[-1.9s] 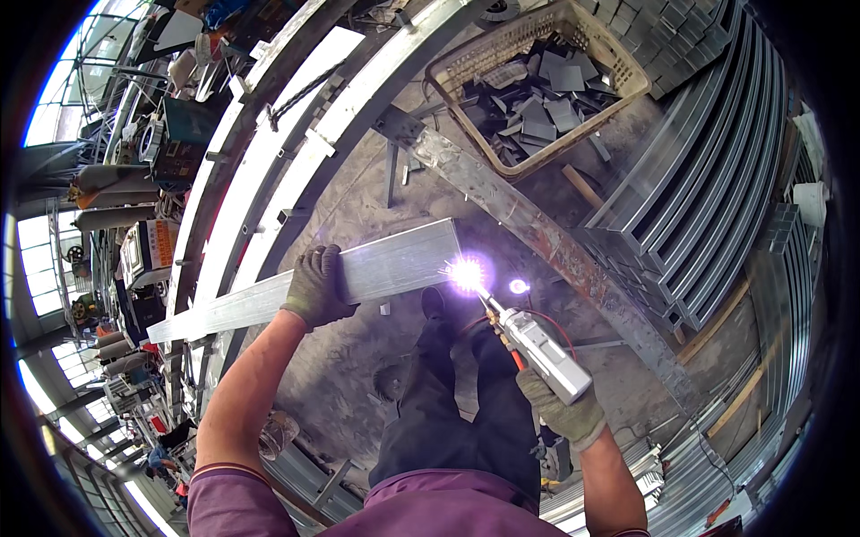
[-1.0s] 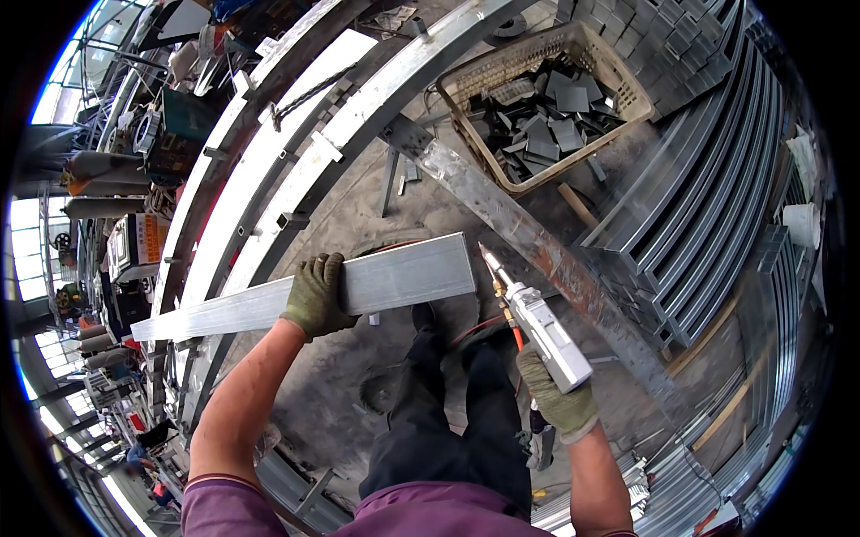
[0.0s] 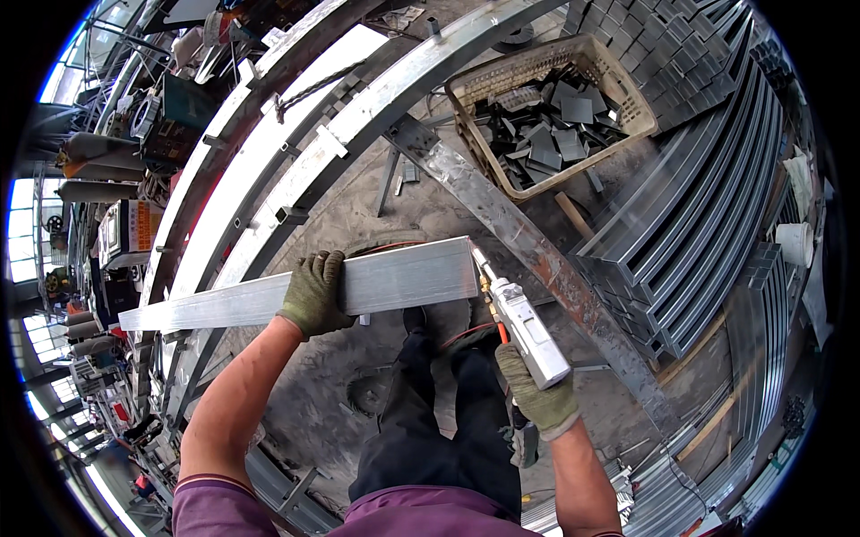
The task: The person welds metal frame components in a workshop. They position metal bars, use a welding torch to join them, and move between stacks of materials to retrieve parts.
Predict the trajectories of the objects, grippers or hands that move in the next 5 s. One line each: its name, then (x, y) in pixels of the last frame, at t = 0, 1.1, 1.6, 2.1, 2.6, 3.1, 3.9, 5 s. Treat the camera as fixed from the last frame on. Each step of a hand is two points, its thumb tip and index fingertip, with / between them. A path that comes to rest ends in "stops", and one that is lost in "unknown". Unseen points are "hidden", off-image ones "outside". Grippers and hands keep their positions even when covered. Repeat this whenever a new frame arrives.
silver handheld welding torch: (527, 330) (521, 336) (521, 337) (522, 338) (520, 338) (520, 339) (594, 304) (595, 295)
right hand: (499, 363)/(506, 341) (491, 368)/(499, 351) (492, 368)/(502, 348) (499, 365)/(501, 348) (499, 364)/(501, 350) (491, 367)/(502, 352) (569, 323)/(574, 310) (591, 302)/(600, 292)

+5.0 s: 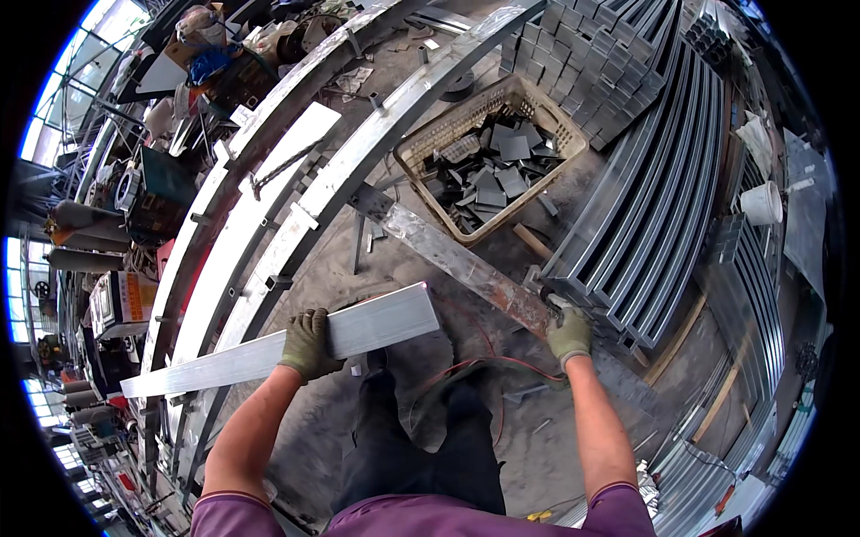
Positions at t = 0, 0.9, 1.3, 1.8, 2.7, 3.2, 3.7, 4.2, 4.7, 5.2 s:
silver handheld welding torch: (556, 311) (567, 324) (571, 330) (571, 330) (571, 330) (571, 330) (571, 330) hidden hidden hidden
curved welded steel frame: (329, 336) (252, 368) (268, 383) (360, 410) (497, 454) (576, 461) (642, 445) (681, 450) (711, 437) (739, 387)
left hand: (340, 362)/(321, 311) (247, 375)/(235, 350) (244, 399)/(237, 378) (253, 408)/(248, 395) (400, 451)/(383, 433) (517, 467)/(498, 445) (620, 469)/(605, 454) (673, 474)/(669, 463) (698, 452)/(693, 443) (744, 391)/(740, 384)
right hand: (554, 318)/(562, 308) (267, 365)/(272, 339) (301, 377)/(318, 359) (383, 419)/(402, 400) (486, 490)/(492, 471) (582, 482)/(569, 467) (647, 451)/(629, 449) (686, 446)/(669, 447) (719, 433)/(711, 436) (738, 396)/(738, 394)

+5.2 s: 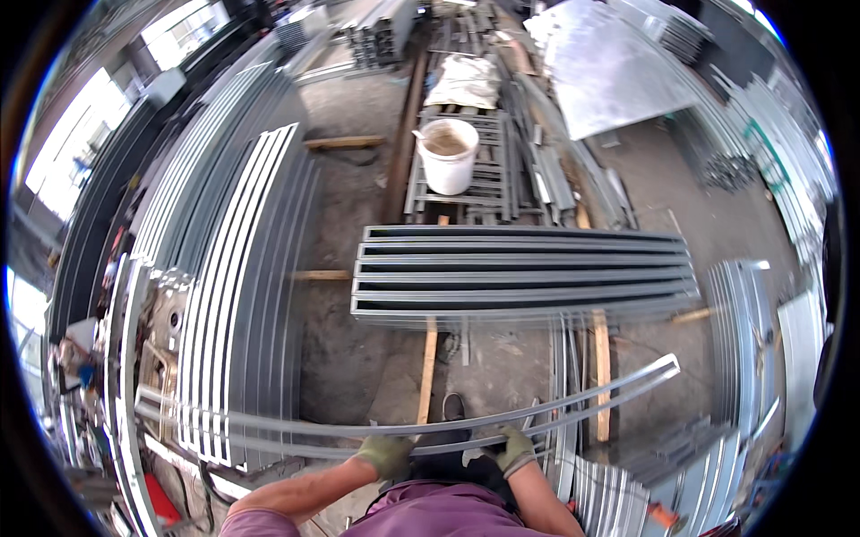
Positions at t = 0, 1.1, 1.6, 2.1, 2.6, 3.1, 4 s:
curved welded steel frame: (443, 438) (533, 305) (557, 260) (546, 245) (550, 248) (548, 248) (503, 232)
left hand: (407, 458)/(407, 447) (526, 303)/(526, 302) (551, 255)/(551, 256) (528, 258)/(524, 262) (506, 256)/(498, 252) (503, 257)/(495, 254) (484, 371)/(474, 374)
right hand: (499, 428)/(498, 426) (596, 302)/(591, 302) (612, 250)/(608, 254) (597, 241)/(594, 242) (583, 246)/(582, 248) (579, 249)/(580, 251) (556, 241)/(556, 242)

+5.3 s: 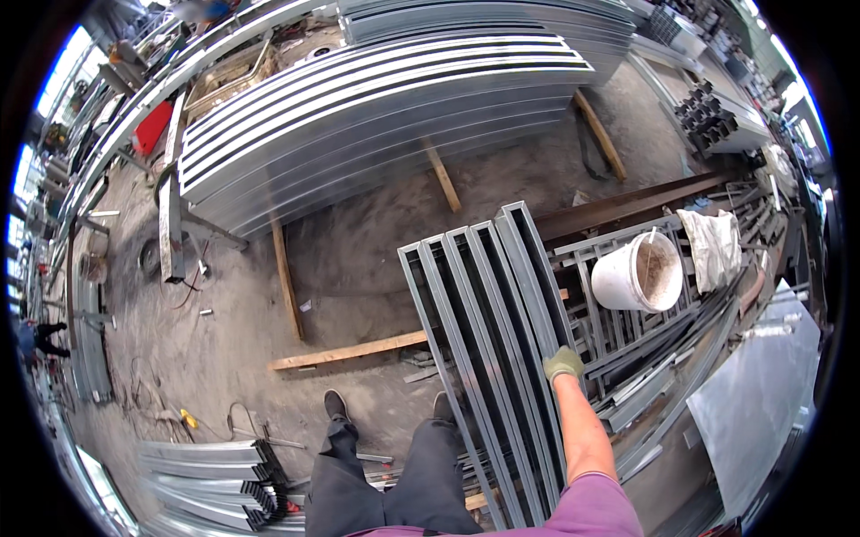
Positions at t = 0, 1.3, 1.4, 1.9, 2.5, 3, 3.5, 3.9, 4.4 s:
curved galvanized steel channel: hidden (197, 470) (197, 470) (197, 470) (197, 470) (197, 470) (234, 471) stops
right hand: (547, 358)/(562, 353) (484, 381)/(491, 374) (437, 372)/(445, 369) (273, 327)/(282, 325) (237, 303)/(245, 303) (209, 315)/(215, 305) (195, 340)/(201, 326) (193, 344)/(200, 327) (193, 346)/(198, 333)

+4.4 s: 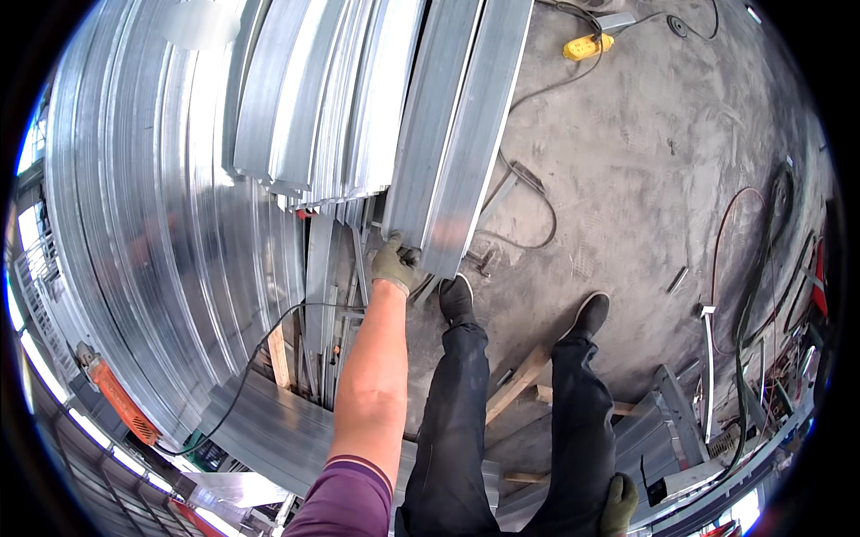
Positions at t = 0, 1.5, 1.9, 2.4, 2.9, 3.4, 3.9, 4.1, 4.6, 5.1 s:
curved galvanized steel channel: (433, 94) (548, 75) (645, 30) (681, 12) (785, 169) hidden hidden hidden hidden hidden
curved galvanized steel channel: hidden (545, 83) (664, 33) (712, 23) (774, 174) (768, 203) hidden hidden hidden hidden
left hand: (393, 232)/(398, 236) (511, 303)/(512, 306) (561, 379)/(556, 374) (735, 283)/(701, 289) (765, 232)/(742, 253) (613, 15)/(607, 61) (726, 17)/(759, 66) unknown
right hand: (616, 478)/(617, 476) (548, 243)/(533, 242) (672, 278)/(649, 279) (737, 335)/(723, 327) (716, 457)/(714, 440) unknown

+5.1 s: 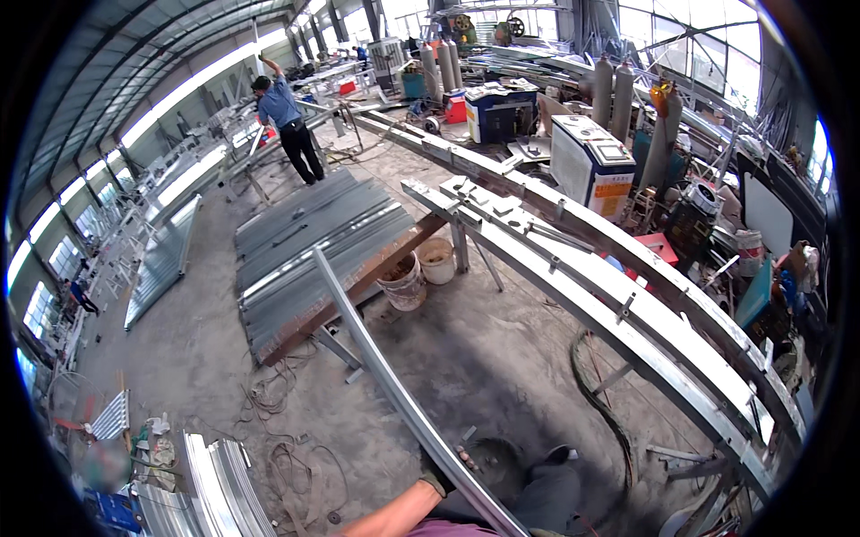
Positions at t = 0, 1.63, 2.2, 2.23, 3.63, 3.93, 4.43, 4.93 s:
curved galvanized steel channel: (443, 456) (543, 330) (540, 338) (538, 339) (542, 385) (538, 386) (524, 343) (535, 329)
curved galvanized steel channel: (449, 452) (576, 303) (596, 304) (595, 304) (631, 355) (625, 361) (581, 329) (564, 329)
left hand: (434, 442)/(456, 449) (542, 326)/(551, 331) (538, 332)/(549, 335) (534, 333)/(549, 337) (501, 331)/(521, 342) (500, 332)/(520, 342) (514, 339)/(533, 341) (527, 326)/(541, 334)
right hand: outside/(532, 534) (645, 354)/(648, 356) (646, 343)/(653, 342) (646, 343)/(653, 341) (619, 354)/(619, 355) (612, 358)/(611, 360) (625, 360)/(627, 355) (640, 377)/(641, 369)

